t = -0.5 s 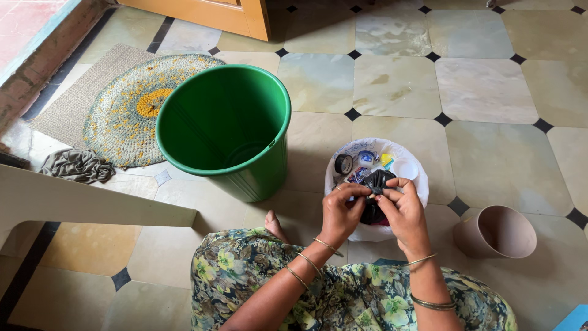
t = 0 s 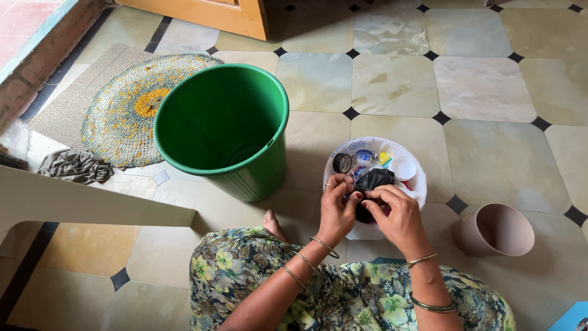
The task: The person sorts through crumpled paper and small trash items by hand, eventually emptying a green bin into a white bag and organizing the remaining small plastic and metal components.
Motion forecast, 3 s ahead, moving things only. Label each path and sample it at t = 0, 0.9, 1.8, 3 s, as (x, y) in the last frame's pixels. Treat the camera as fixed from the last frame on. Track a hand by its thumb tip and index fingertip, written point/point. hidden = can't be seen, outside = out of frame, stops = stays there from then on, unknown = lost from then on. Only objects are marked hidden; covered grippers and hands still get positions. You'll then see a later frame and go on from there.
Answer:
small black plastic bag: (378, 180) (520, 203) (491, 229) (491, 229)
left hand: (358, 194)/(355, 193) (340, 197)/(346, 191) (340, 193)/(349, 171) (342, 193)/(350, 176)
right hand: (366, 202)/(369, 195) (548, 208)/(552, 209) (420, 186)/(421, 175) (377, 191)/(358, 172)

